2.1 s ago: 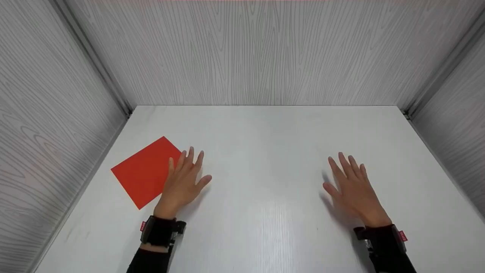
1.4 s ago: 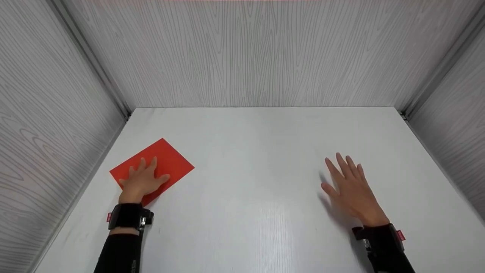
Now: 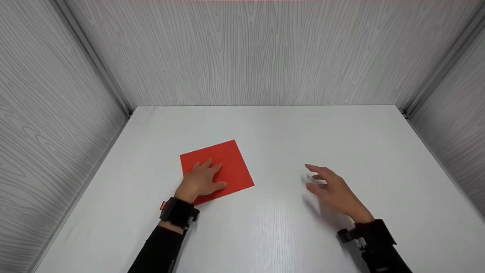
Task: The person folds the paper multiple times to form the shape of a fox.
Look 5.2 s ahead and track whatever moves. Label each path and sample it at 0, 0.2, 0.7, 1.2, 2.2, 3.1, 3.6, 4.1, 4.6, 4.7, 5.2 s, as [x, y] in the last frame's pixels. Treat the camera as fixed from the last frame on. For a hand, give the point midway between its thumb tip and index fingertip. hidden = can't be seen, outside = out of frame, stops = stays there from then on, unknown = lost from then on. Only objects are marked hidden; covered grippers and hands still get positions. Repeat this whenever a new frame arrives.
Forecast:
red origami paper: [217, 171] [232, 172] [256, 175] [263, 177] [268, 178] [269, 177] [269, 173] [269, 170] [271, 175] stops
left hand: [220, 171] [233, 173] [257, 177] [264, 180] [247, 162] [241, 161] [242, 159] [242, 152] [247, 158] [247, 159] [245, 167]
right hand: [303, 172] [296, 175] [286, 180] [282, 194] [284, 200] [277, 199] [277, 198] [279, 191] [284, 179] [284, 175] [278, 176]

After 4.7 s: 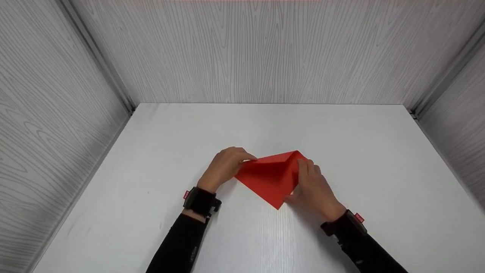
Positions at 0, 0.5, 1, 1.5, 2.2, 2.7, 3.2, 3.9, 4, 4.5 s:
left hand: [249, 158] [248, 166] [251, 171] [260, 181] [261, 183] stops
right hand: [287, 175] [280, 176] [278, 182] [277, 184] [279, 188] [278, 189] stops

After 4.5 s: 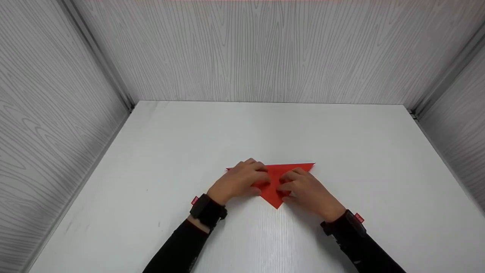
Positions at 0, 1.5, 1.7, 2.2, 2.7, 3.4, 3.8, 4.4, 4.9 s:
right hand: [277, 191] [279, 192] [278, 191] [272, 171] [272, 171] [281, 170] [288, 169] [298, 169] [306, 167]

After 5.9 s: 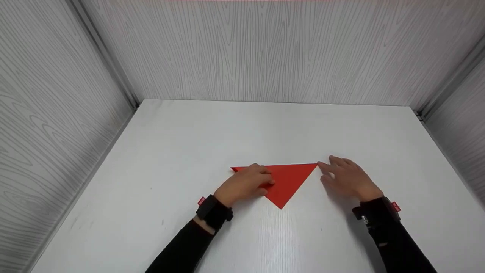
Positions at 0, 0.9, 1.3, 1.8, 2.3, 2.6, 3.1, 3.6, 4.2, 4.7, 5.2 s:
left hand: [266, 184] [266, 184] [268, 177] [273, 167] [267, 167] [262, 167] [257, 167] [250, 168] [245, 168] [236, 169] [228, 169]
right hand: [318, 166] [280, 179] stops

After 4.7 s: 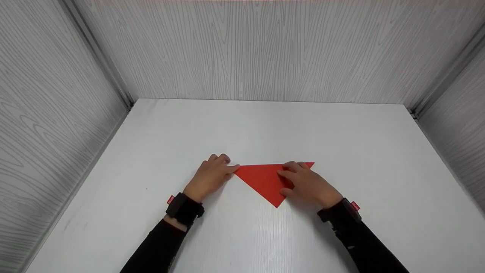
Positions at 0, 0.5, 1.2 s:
left hand: [232, 168] [224, 168] [215, 166]

